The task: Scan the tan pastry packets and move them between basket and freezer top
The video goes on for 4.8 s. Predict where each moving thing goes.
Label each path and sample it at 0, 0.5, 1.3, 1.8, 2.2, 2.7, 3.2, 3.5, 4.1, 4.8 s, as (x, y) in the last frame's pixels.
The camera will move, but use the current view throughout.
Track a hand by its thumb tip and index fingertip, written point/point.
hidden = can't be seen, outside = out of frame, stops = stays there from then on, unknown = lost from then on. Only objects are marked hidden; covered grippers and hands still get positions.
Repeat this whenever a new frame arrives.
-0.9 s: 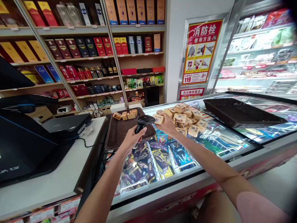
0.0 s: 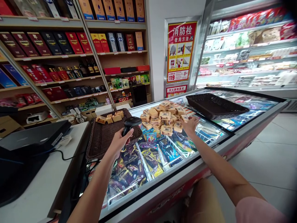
black handheld barcode scanner: (131, 123) (105, 131) (87, 139) (96, 135) (122, 136) (128, 140) (108, 136) (94, 137) (90, 136) (91, 121)
tan pastry packet: (116, 118) (116, 118) (116, 126) (121, 125) (138, 127) (159, 131) (154, 126) hidden hidden hidden
left hand: (135, 130)/(131, 134) (112, 133)/(109, 140) (92, 141)/(92, 148) (102, 139)/(100, 146) (126, 145)/(121, 151) (131, 148)/(126, 154) (113, 143)/(109, 150) (99, 141)/(99, 147) (92, 143)/(95, 151) (97, 121)/(96, 127)
right hand: (180, 118)/(188, 118) (141, 119)/(143, 113) (111, 128)/(116, 120) (123, 130)/(124, 122) (139, 131)/(141, 123) (156, 133)/(160, 125) (152, 130)/(155, 121) (123, 126)/(123, 119) (114, 120)/(122, 115) (114, 120)/(119, 116)

